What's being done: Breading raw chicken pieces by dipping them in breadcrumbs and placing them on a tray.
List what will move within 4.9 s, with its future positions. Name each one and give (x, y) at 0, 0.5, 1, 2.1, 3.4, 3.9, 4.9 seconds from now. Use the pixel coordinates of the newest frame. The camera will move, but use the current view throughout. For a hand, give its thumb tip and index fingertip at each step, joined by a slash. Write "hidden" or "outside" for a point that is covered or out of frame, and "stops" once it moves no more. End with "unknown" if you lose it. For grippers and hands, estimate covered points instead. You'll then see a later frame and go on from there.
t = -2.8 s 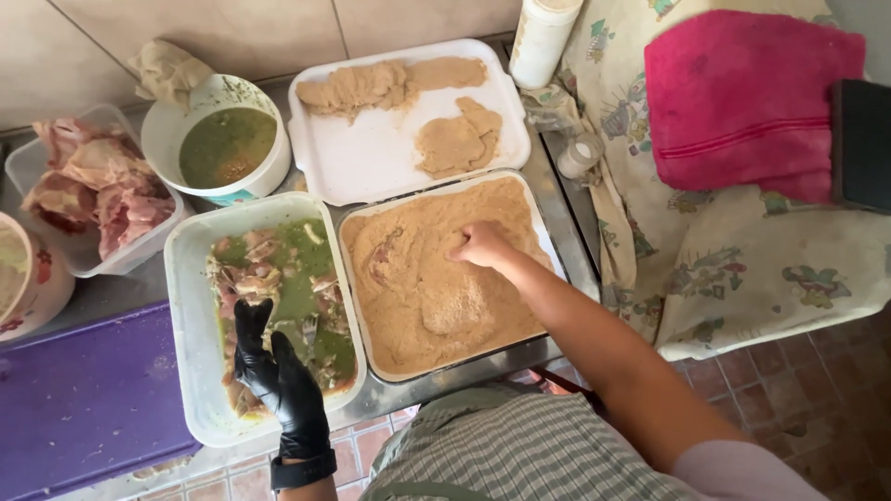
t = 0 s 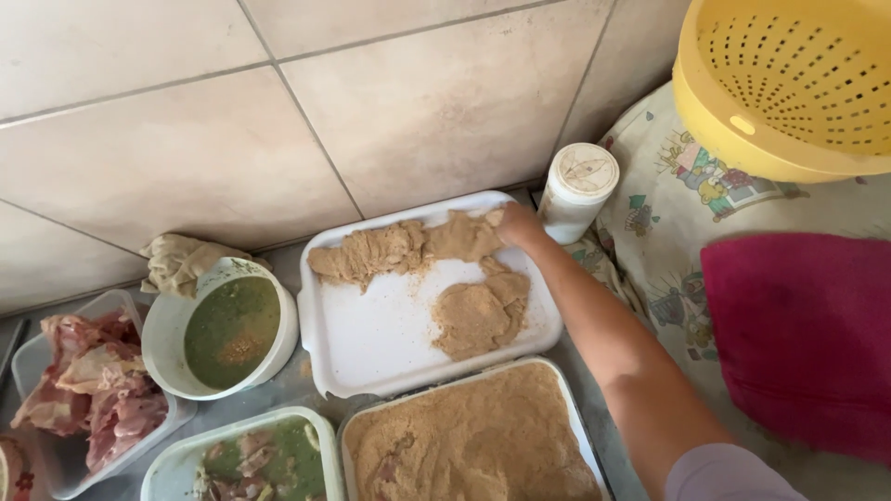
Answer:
long chicken fillet: (394, 461) (394, 461) (394, 461) (445, 464) (496, 447) outside outside
right hand: (497, 229)/(507, 209) (478, 285)/(477, 269) outside/(465, 480) (471, 463)/(484, 446) (492, 444)/(512, 429) outside/(472, 496) (440, 483)/(444, 437)

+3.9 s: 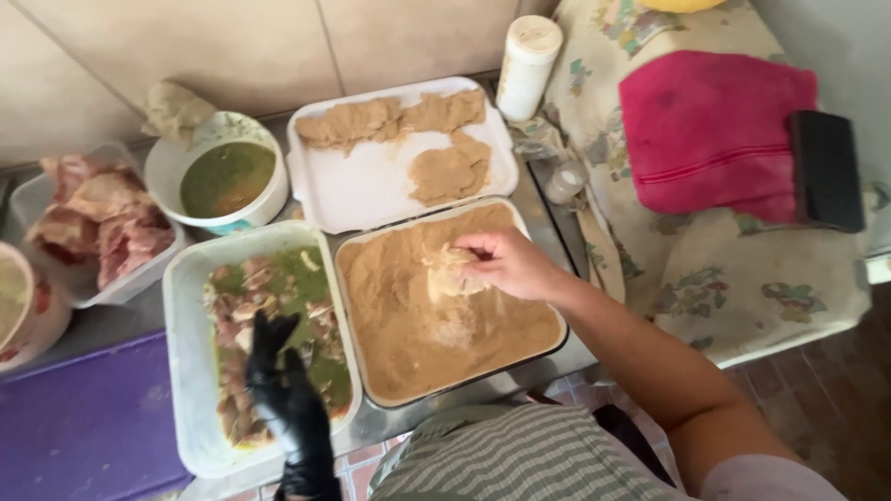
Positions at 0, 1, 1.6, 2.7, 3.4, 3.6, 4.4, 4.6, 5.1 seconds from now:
long chicken fillet: (450, 273) (378, 324) stops
wide breaded chicken cutlet: hidden (446, 273) (448, 267) (434, 288) (451, 256) (458, 263) (446, 289) (453, 279) (479, 279)
left hand: (284, 351)/(290, 325) (334, 344)/(314, 308) (316, 344)/(294, 310) (410, 264)/(413, 243) (481, 275)/(481, 232) (487, 273)/(484, 234) (387, 298)/(363, 266) (375, 300)/(347, 275) (367, 319)/(345, 287)
right hand: (460, 275)/(446, 251) (417, 293)/(420, 260) (451, 263)/(449, 263) (437, 280)/(427, 258) (510, 302)/(498, 291) (513, 298)/(498, 287) (441, 282)/(438, 261) (455, 268)/(440, 251) (432, 378)/(416, 328)

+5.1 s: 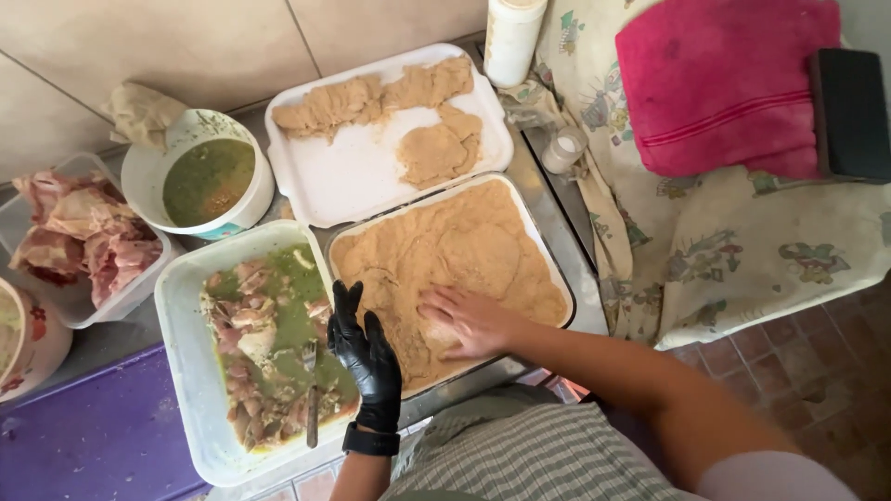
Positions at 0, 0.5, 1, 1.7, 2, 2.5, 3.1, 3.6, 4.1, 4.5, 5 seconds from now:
wide breaded chicken cutlet: (480, 256) (469, 246) (476, 214) (476, 229) (472, 247) (452, 277) (443, 279) (436, 237) (438, 239) (447, 254) (437, 269)
left hand: (367, 311)/(340, 281) (425, 264)/(427, 240) (505, 247)/(503, 201) (527, 246)/(515, 206) (429, 255)/(397, 230) (331, 314)/(296, 286) (347, 309)/(329, 281) (462, 242)/(462, 208) (477, 257)/(462, 210) (496, 271)/(479, 225) (459, 285)/(426, 233)
right hand: (441, 361)/(420, 312) (450, 269)/(443, 240) (522, 280)/(514, 268) (535, 271)/(525, 255) (483, 256)/(503, 227) (445, 285)/(437, 284) (448, 285)/(448, 276) (497, 291)/(479, 271) (512, 304)/(502, 287) (514, 295)/(502, 284) (523, 292)/(501, 281)

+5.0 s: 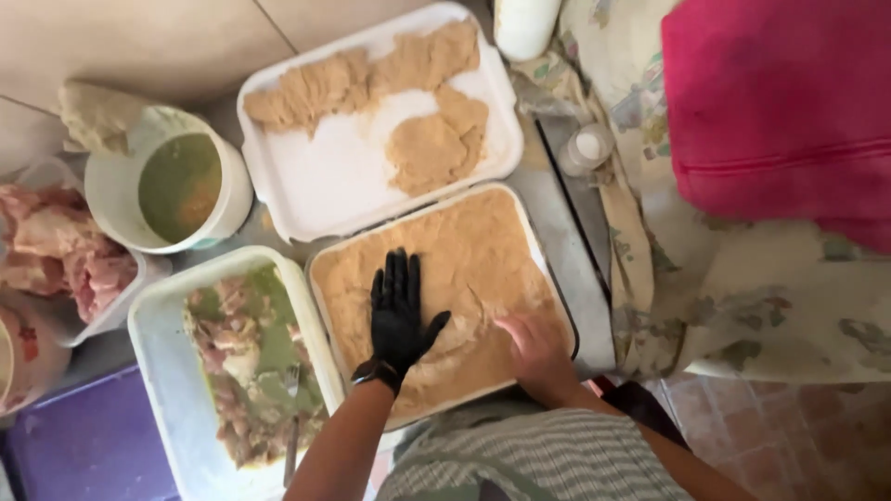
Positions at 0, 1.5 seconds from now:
wide breaded chicken cutlet: (425, 303) (450, 332)
left hand: (451, 315)/(415, 260) (271, 409)/(250, 389)
right hand: (519, 334)/(496, 320) (451, 308)/(455, 322)

